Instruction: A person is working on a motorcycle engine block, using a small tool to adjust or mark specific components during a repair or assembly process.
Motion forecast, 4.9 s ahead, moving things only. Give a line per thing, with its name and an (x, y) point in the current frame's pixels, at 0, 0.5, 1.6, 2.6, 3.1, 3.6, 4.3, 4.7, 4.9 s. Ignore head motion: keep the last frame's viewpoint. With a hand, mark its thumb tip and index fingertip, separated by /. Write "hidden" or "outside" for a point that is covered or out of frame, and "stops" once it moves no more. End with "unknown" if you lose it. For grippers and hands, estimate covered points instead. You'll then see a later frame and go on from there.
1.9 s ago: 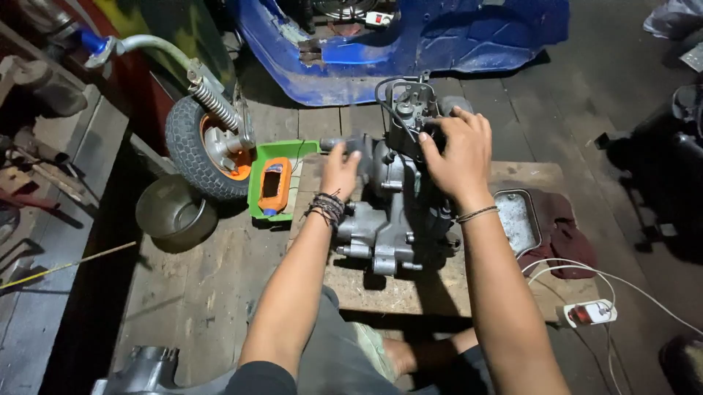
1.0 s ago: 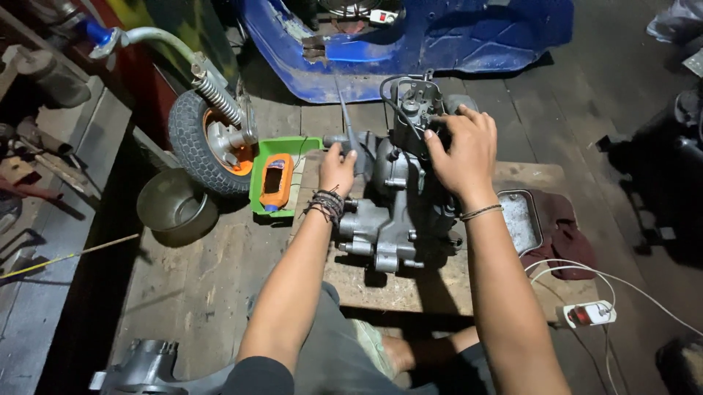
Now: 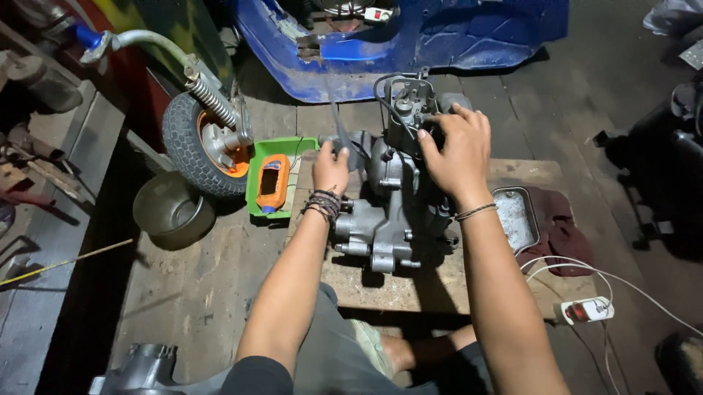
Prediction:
dark gray tool with long thin rod: (345, 145) (348, 146) (371, 145) (383, 148) (364, 146) (354, 146) (370, 144) (358, 144) (374, 143)
left hand: (347, 149)/(338, 144) (349, 149)/(342, 143) (370, 157)/(372, 152) (378, 160)/(375, 159) (360, 154)/(354, 148) (354, 157)/(347, 153) (368, 154)/(366, 152) (358, 151)/(352, 147) (374, 153)/(375, 147)

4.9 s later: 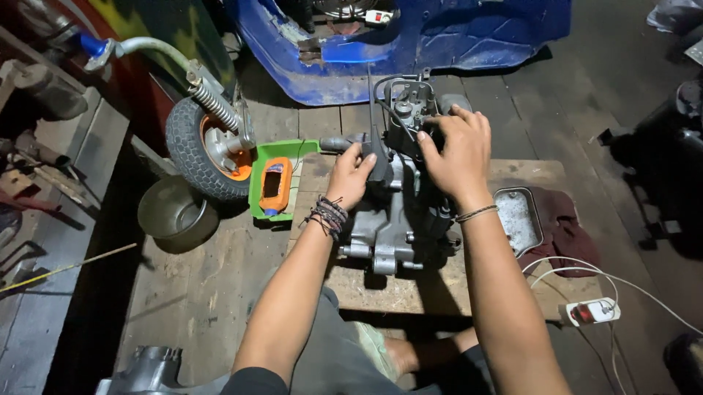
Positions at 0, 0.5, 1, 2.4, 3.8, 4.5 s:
dark gray tool with long thin rod: (375, 145) (364, 147) (350, 147) (376, 145) (348, 146) (344, 146)
left hand: (374, 154)/(376, 149) (361, 157)/(354, 150) (351, 157)/(342, 151) (374, 157)/(373, 152) (350, 157)/(344, 153) (345, 156)/(336, 151)

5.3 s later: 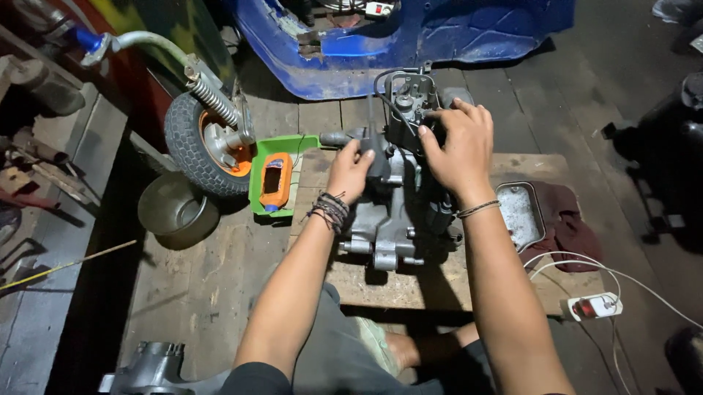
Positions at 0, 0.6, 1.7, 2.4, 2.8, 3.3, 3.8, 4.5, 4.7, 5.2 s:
dark gray tool with long thin rod: (373, 139) (374, 139) (371, 138) (360, 138) (370, 139) (377, 139) (374, 140) (367, 141) (356, 144) (369, 140)
left hand: (375, 152)/(372, 147) (380, 152)/(377, 144) (368, 151)/(362, 141) (361, 148)/(349, 142) (368, 151)/(364, 141) (373, 155)/(371, 150) (373, 155)/(371, 150) (364, 154)/(361, 151) (356, 155)/(349, 153) (364, 152)/(357, 146)

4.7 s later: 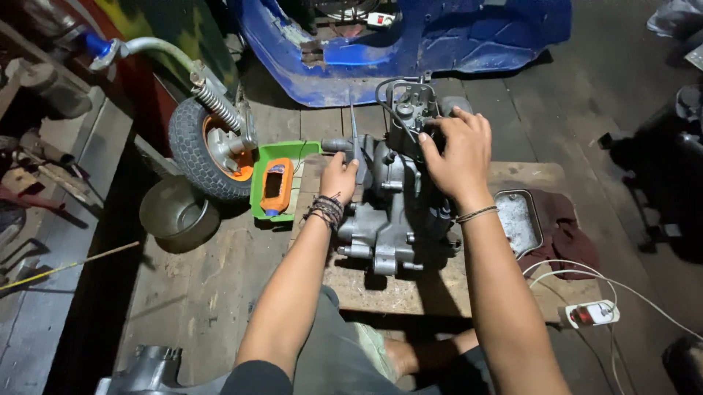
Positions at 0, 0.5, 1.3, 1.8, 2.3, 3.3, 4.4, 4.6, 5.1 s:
dark gray tool with long thin rod: (357, 150) (370, 147) (356, 147) (352, 147) (349, 147) (346, 148) (357, 150) (371, 146) (366, 146)
left hand: (357, 161)/(350, 159) (365, 158)/(358, 152) (354, 156)/(348, 150) (354, 156)/(348, 152) (350, 157)/(340, 152) (346, 156)/(334, 152) (356, 160)/(351, 157) (368, 156)/(365, 151) (364, 157)/(353, 148)

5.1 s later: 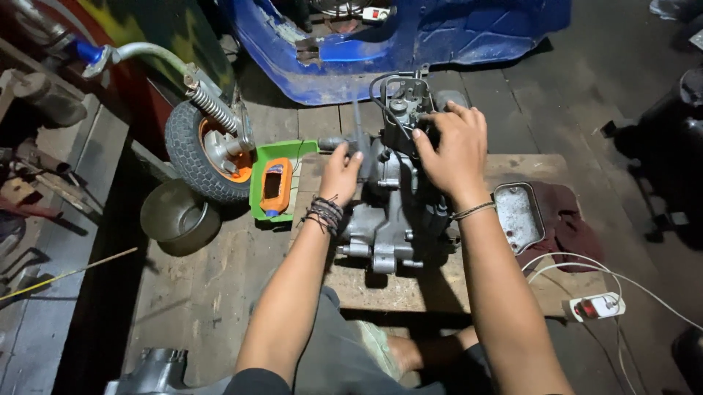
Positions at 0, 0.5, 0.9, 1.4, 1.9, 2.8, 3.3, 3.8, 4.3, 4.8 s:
dark gray tool with long thin rod: (361, 144) (358, 145) (351, 148) (356, 146) (366, 149) (353, 147) (370, 146) (368, 144) (346, 147) (358, 147)
left hand: (360, 155)/(349, 146) (356, 154)/(346, 147) (352, 160)/(343, 157) (356, 157)/(348, 150) (361, 156)/(360, 153) (353, 160)/(341, 153) (368, 156)/(368, 153) (366, 156)/(360, 149) (348, 158)/(336, 152) (359, 157)/(349, 149)

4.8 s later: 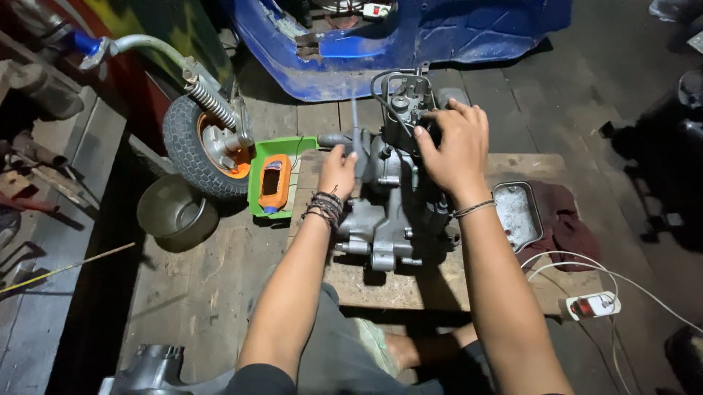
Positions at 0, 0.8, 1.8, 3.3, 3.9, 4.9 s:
dark gray tool with long thin rod: (358, 144) (345, 144) (354, 145) (397, 183) (390, 189) (375, 187)
left hand: (359, 154)/(349, 147) (347, 155)/(338, 149) (353, 153)/(346, 146) (375, 176)/(387, 164) (369, 173)/(383, 166) (378, 172)/(373, 154)

